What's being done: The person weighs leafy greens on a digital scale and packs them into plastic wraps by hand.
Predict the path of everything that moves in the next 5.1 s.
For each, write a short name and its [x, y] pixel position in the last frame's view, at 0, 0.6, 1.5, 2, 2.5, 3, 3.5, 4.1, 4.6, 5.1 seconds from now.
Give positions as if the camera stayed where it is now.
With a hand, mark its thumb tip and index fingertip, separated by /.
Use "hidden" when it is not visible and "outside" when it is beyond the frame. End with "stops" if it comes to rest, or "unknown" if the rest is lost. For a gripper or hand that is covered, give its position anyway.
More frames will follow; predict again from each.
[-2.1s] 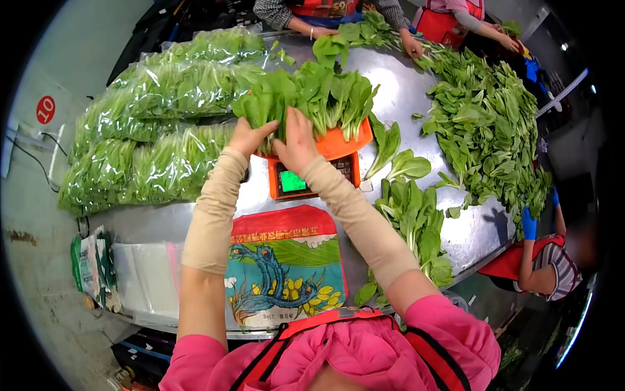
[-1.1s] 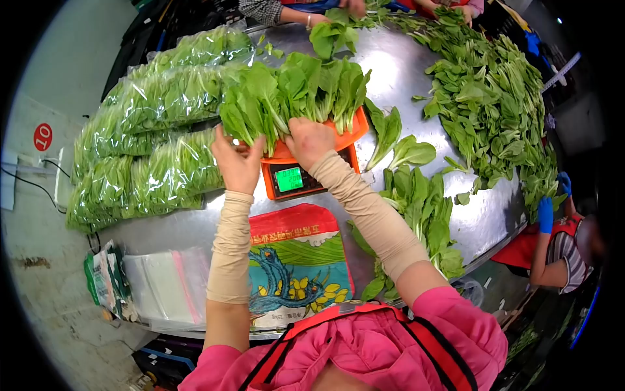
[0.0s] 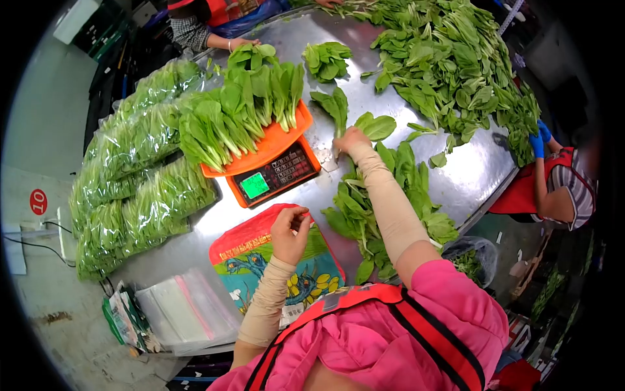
bok choy stalk: [334, 110] [319, 190] [172, 176] [324, 127] [269, 100] [269, 100] hidden hidden hidden hidden
bok choy stalk: [373, 128] [373, 128] [373, 118] [347, 129] [343, 102] [339, 127] stops
bok choy stalk: hidden hidden hidden hidden hidden hidden [209, 123] [213, 63] [356, 100] [346, 130]
left hand: [307, 217]/[304, 211] [343, 225]/[345, 218] [212, 201]/[201, 187] [334, 166]/[320, 151] [284, 162]/[277, 147] [212, 154]/[202, 148] [215, 152]/[200, 150] [218, 159]/[196, 147] [240, 241]/[231, 232] [237, 210]/[226, 211]
right hand: [335, 140]/[348, 137] [344, 239]/[344, 242] [358, 132]/[370, 133] [332, 175]/[329, 170] [341, 137]/[347, 133] [255, 151]/[251, 145] [219, 133]/[219, 127] [264, 84]/[262, 81] [374, 141]/[376, 139] [347, 161]/[351, 157]

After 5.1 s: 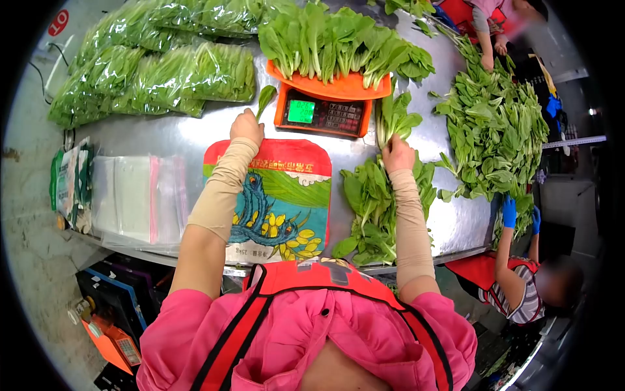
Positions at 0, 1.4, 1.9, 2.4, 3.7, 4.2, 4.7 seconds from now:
large bunch of leafy greens: [330, 47] [334, 45] [330, 42] [333, 35] [336, 53] [338, 26] [335, 43]
left hand: [262, 125]/[251, 119] [316, 66]/[278, 40] [318, 64]/[277, 38] [337, 40]/[323, 33] [321, 73]/[322, 55] [333, 38]/[329, 29] [322, 65]/[322, 39]
right hand: [387, 146]/[392, 145] [357, 69]/[387, 68] [352, 59]/[383, 63] [331, 47]/[348, 49] [342, 79]/[338, 59] [337, 50]/[334, 48] [334, 80]/[335, 63]

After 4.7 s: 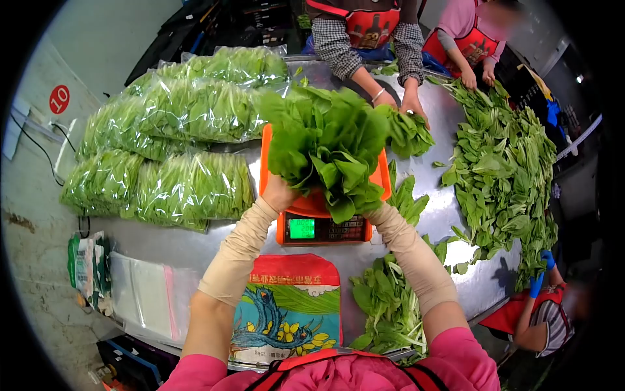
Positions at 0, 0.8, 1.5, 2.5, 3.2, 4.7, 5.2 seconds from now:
large bunch of leafy greens: [324, 149] [275, 327] [271, 322] [272, 327] [269, 317] [263, 323] [261, 320]
colorful printed wrapping sheet: [288, 306] [288, 306] [288, 306] [288, 306] [287, 302] [271, 295] [272, 293]
left hand: [314, 179]/[309, 149] [276, 356]/[261, 321] [272, 337]/[264, 323] [289, 349]/[243, 326] [282, 344]/[245, 322] [243, 305]/[241, 298] [243, 306]/[242, 296]
right hand: [329, 192]/[328, 173] [282, 365]/[277, 350] [278, 347]/[291, 338] [293, 352]/[288, 338] [286, 351]/[281, 343] [282, 343]/[265, 340] [279, 345]/[264, 342]

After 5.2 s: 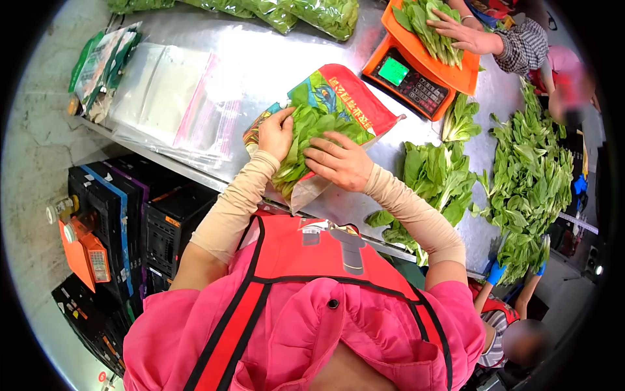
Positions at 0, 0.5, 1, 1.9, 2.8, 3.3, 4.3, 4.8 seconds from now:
large bunch of leafy greens: [311, 139] [313, 132] [317, 116] hidden hidden hidden hidden hidden
colorful printed wrapping sheet: [330, 119] [333, 128] [336, 144] [326, 127] [321, 128] [324, 132] [314, 126] [241, 94]
clear plastic bag: hidden hidden hidden hidden hidden [175, 81] [170, 92] [121, 92]
left hand: [291, 120]/[293, 111] [305, 122]/[300, 117] [294, 116]/[301, 115] [306, 163]/[291, 116] [289, 152]/[296, 130] [185, 102]/[179, 97] [150, 99]/[152, 98] [95, 123]/[97, 126]
right hand: [325, 172]/[311, 160] [313, 171]/[296, 161] [301, 140]/[295, 130] [286, 110]/[288, 102] [324, 163]/[316, 111] [320, 155]/[317, 115] [299, 143]/[307, 93] [225, 113]/[208, 80]

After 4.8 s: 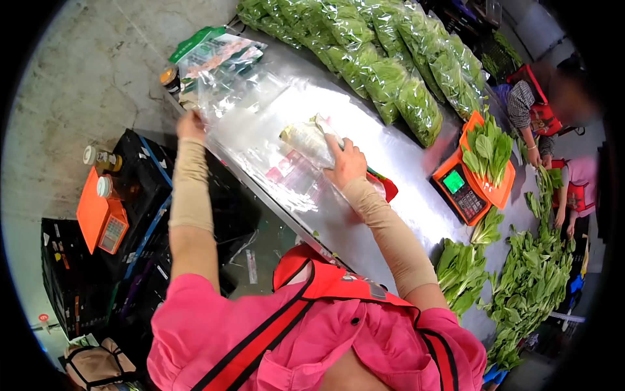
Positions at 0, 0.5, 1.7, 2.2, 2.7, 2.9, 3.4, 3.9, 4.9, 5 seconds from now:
colorful printed wrapping sheet: [334, 158] [410, 202] [397, 253] [407, 272] [403, 250] [388, 237] [371, 220] [366, 219] [389, 220] [385, 217]
clear plastic bag: [232, 98] [314, 177] [364, 206] [390, 240] [420, 220] [401, 204] [375, 200] [381, 215] [403, 212] [401, 212]
left hand: [194, 108]/[195, 112] [326, 147]/[326, 140] [385, 208]/[388, 197] [396, 238]/[404, 230] [393, 231]/[390, 209] [403, 233]/[395, 206] [363, 228]/[360, 219] [358, 248]/[362, 244] [373, 276]/[376, 274] [373, 280]/[375, 278]
right hand: [328, 170]/[328, 137] [410, 216]/[432, 175] [392, 259]/[403, 233] [409, 278]/[422, 255] [412, 259]/[436, 235] [401, 243]/[418, 217] [379, 228]/[401, 200] [384, 220]/[388, 197] [414, 231]/[397, 215] [405, 228]/[396, 207]

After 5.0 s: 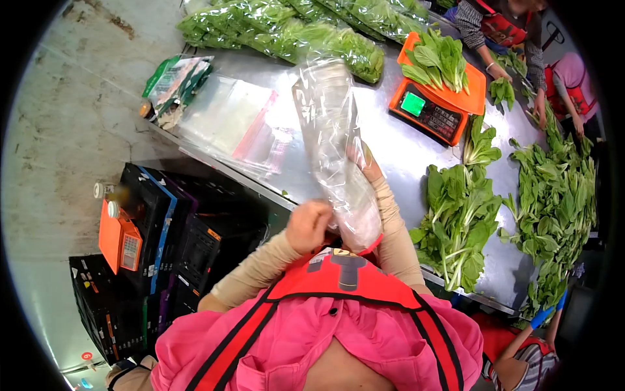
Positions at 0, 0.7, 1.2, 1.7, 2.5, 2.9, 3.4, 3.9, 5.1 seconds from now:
large bunch of leafy greens: hidden hidden hidden [320, 117] [337, 169] [340, 180] [334, 188] [333, 197] [331, 195]
colorful printed wrapping sheet: [340, 156] [357, 156] [366, 132] outside [349, 172] stops
clear plastic bag: [332, 137] [341, 143] [337, 146] [324, 109] [338, 175] [337, 195] [333, 199] [331, 214] [331, 208]
left hand: [328, 214]/[327, 211] [365, 189]/[364, 186] [336, 128]/[339, 125] [324, 98]/[332, 96] [323, 224]/[328, 217] [316, 231]/[297, 211] [285, 214]/[283, 204] [289, 241]/[284, 236] [291, 239]/[289, 240]
right hand: [344, 151]/[335, 139] [349, 140]/[362, 120] [382, 117]/[389, 102] unknown

